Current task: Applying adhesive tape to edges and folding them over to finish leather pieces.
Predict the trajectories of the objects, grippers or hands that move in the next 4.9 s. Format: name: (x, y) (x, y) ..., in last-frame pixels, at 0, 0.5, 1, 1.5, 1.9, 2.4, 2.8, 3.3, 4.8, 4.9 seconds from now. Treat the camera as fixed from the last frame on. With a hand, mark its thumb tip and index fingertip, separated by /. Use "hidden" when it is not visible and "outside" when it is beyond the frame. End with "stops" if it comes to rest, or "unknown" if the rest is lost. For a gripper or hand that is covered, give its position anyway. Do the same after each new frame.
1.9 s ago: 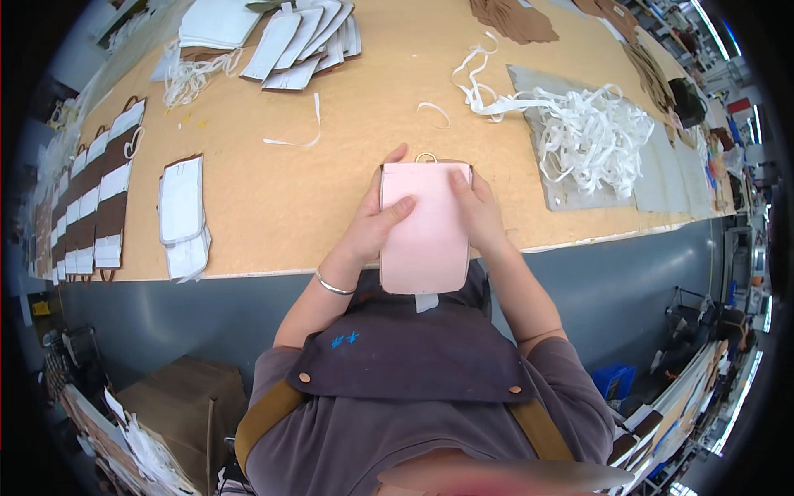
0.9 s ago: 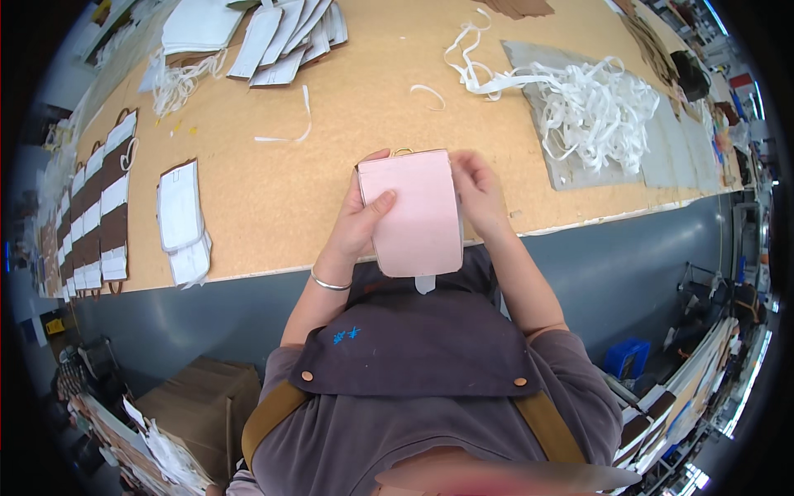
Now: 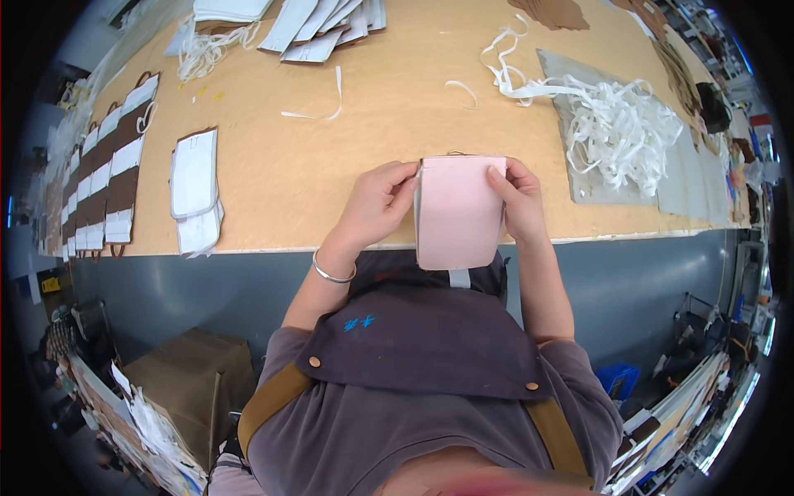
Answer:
pink rounded panel: (459, 212) (466, 201) (524, 208) (501, 221) (494, 218) (459, 162) stops
white-backed brown leather piece: (455, 210) (401, 196) (412, 213) (388, 216) outside (278, 9) stops
white adhesive tape strip: hidden hidden hidden hidden hidden (538, 86) (562, 119) (553, 117) (522, 198) (525, 205)
left hand: (413, 181)/(422, 169) (395, 153)/(381, 124) (392, 166)/(385, 151) (375, 190)/(373, 166) (260, 8)/(230, 28) (524, 94)/(524, 79) (547, 127)/(539, 123) (538, 123)/(532, 121) (451, 229)/(445, 227) (450, 242)/(444, 240)
right hand: (489, 170)/(484, 165) (506, 176)/(506, 169) (570, 177)/(564, 173) (536, 186)/(532, 187) (534, 180)/(529, 181) (526, 176)/(533, 162) (555, 130)/(552, 129) (558, 143)/(584, 121) (585, 162)/(577, 154) (593, 166)/(584, 156)

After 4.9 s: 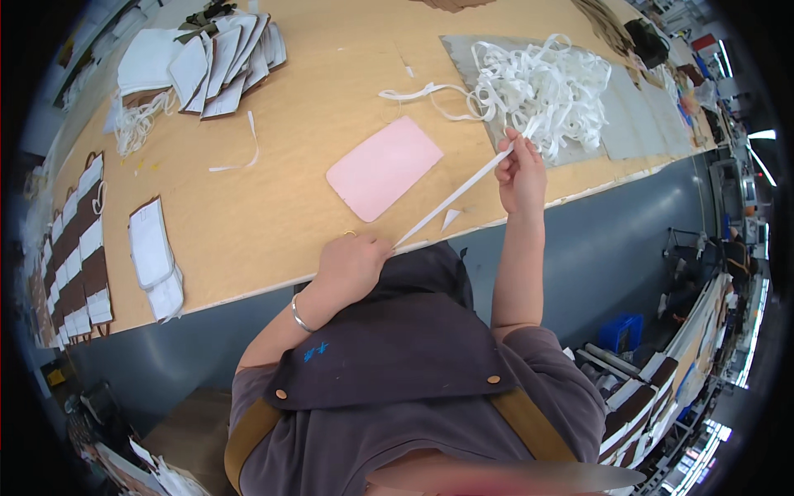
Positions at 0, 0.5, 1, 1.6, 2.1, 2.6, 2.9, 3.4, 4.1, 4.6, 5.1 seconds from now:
pink rounded panel: (383, 167) (383, 167) (383, 167) (389, 180) (383, 209) (389, 201) (396, 199) (403, 196) (409, 194) stops
white adhesive tape strip: (455, 196) (464, 208) (477, 219) (525, 275) (508, 221) (350, 204) (362, 197) (368, 194) (382, 189) (420, 184) (416, 188)
left hand: (389, 252)/(384, 251) (384, 272)/(378, 273) (371, 285)/(365, 288) (428, 166)/(446, 136) (386, 184)/(378, 157) (362, 202)/(352, 188) (367, 203)/(357, 188) (365, 203)/(360, 190) (362, 205)/(362, 198) (358, 211)/(352, 208) (351, 213)/(345, 208)
right hand: (520, 137)/(509, 130) (550, 145)/(541, 134) (587, 160)/(581, 138) (641, 223)/(632, 219) (517, 197)/(510, 191) (352, 205)/(360, 205) (373, 193)/(386, 193) (381, 188)/(388, 189) (396, 177)/(409, 181) (487, 165)/(497, 169) (483, 172)/(492, 176)

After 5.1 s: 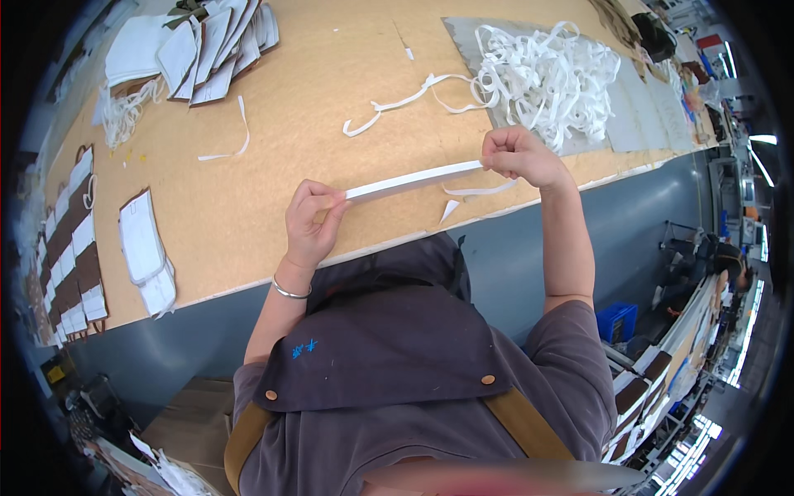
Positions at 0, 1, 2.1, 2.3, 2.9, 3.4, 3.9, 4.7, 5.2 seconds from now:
pink rounded panel: (409, 187) (413, 178) (341, 195) (326, 211) (272, 222) (274, 223) (271, 225) (417, 114) (417, 118)
white adhesive tape strip: (414, 177) (461, 148) (363, 172) (362, 176) (272, 207) (273, 209) (277, 209) hidden hidden
left hand: (345, 203)/(339, 198) (433, 158)/(446, 142) (319, 188)/(330, 172) (318, 196)/(337, 183) (219, 230)/(210, 226) (220, 234)/(210, 231) (236, 236)/(227, 224) (169, 245)/(163, 242) (166, 227)/(164, 224)
right hand: (485, 162)/(495, 167) (486, 159)/(488, 168) (387, 175)/(394, 189) (389, 179)/(394, 192) (339, 200)/(349, 204) (339, 198)/(350, 204) (290, 223)/(280, 191) (425, 123)/(415, 118) unknown

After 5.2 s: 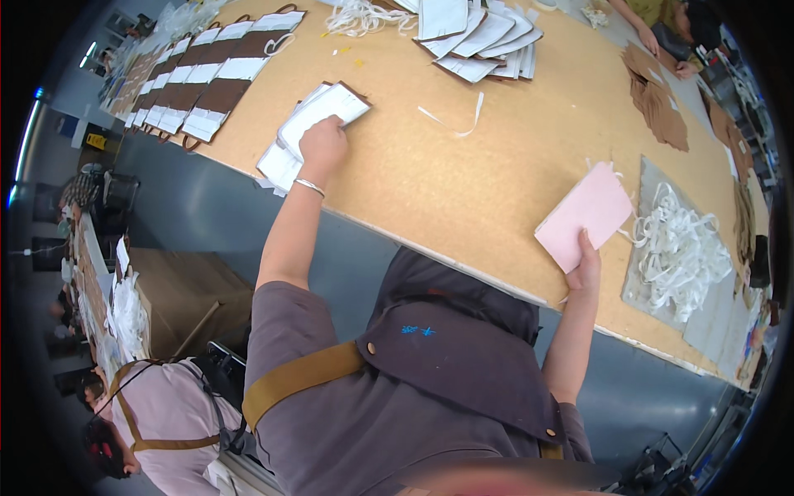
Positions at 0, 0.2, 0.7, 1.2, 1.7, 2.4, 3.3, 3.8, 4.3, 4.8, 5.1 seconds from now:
pink rounded panel: (587, 217) (586, 218) (571, 228) (579, 241) (526, 247) (509, 256) stops
white-backed brown leather piece: (323, 119) (339, 77) (495, 244) (505, 248) (515, 247) stops
white-backed brown leather piece: hidden hidden (416, 164) (377, 129) stops
left hand: (338, 128)/(336, 124) (327, 107)/(333, 102) (468, 236)/(477, 243) (490, 248)/(505, 227) (505, 243)/(506, 210) (493, 245)/(491, 221) (492, 243)/(488, 219) (494, 244)/(489, 218) (494, 242)/(488, 217) (497, 244)/(491, 219) (499, 250)/(511, 227)

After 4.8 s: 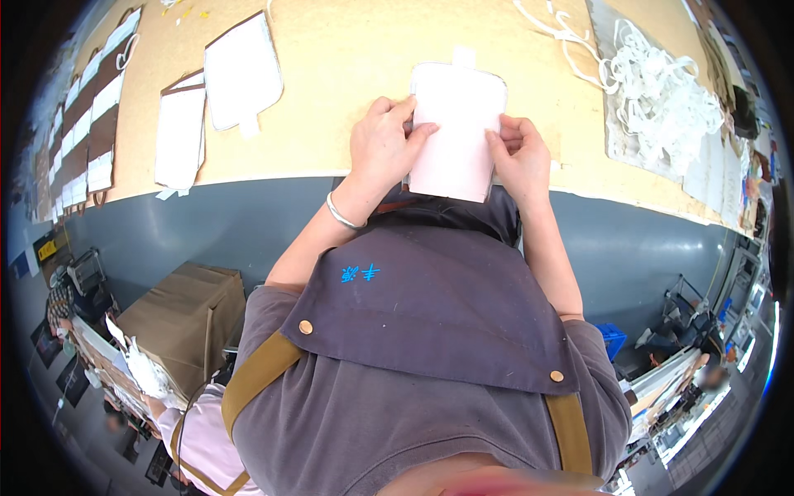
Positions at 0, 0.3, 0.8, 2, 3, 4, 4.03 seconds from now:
pink rounded panel: (455, 134) (455, 133) (460, 131) (457, 151) (478, 41) (526, 37) (526, 37)
white-backed brown leather piece: (455, 131) (455, 131) (457, 128) (460, 142) (479, 36) (530, 32) (530, 32)
left hand: (433, 131)/(415, 105) (438, 137)/(442, 106) (471, 160)/(461, 116) (446, 119)/(450, 95) (446, 101)/(451, 86) (459, 81)/(444, 57) (461, 84)/(444, 57)
right hand: (491, 135)/(502, 124) (494, 131)/(507, 121) (461, 63)/(470, 57) (485, 116)/(497, 112) (497, 107)/(501, 80) (517, 72)/(541, 56) (521, 75)/(541, 57)

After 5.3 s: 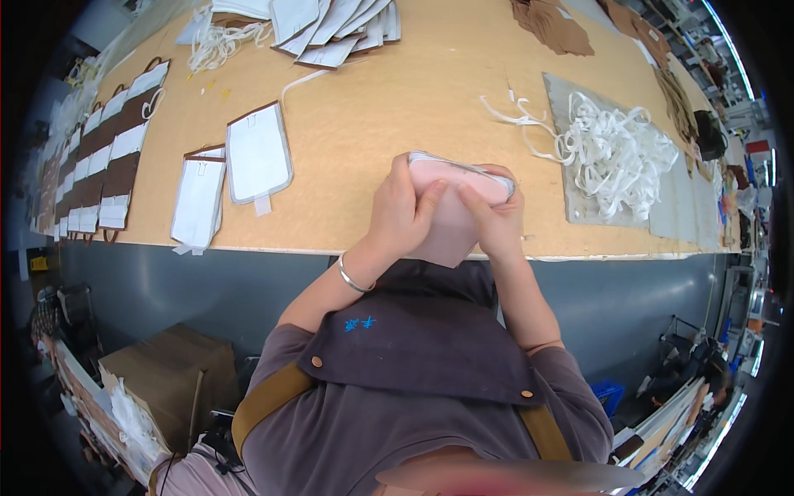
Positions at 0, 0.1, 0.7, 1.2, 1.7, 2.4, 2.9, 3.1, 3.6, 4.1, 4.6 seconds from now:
pink rounded panel: (453, 208) (455, 215) (461, 217) (459, 236) (460, 243) (478, 196) (481, 220) hidden hidden hidden hidden
white-backed brown leather piece: (454, 203) (456, 210) (460, 212) (458, 230) (458, 237) (477, 189) (477, 206) (468, 222) (472, 221) (470, 217) (465, 212)
left hand: (439, 178)/(423, 162) (437, 184)/(428, 164) (432, 193)/(427, 174) (433, 221)/(430, 199) (430, 231)/(437, 215) (468, 215)/(468, 181) (475, 214)/(473, 178) (466, 229)/(471, 211) (459, 230)/(464, 215) (457, 223)/(461, 215) (447, 213)/(454, 202)
right hand: (463, 188)/(477, 166) (481, 191)/(492, 169) (483, 199)/(494, 180) (485, 216)/(492, 194) (481, 224)/(487, 199) (504, 180)/(534, 144) (502, 211)/(500, 192) (493, 227)/(486, 210) (492, 220)/(489, 218) (485, 212)/(486, 212) (476, 197)/(477, 200)

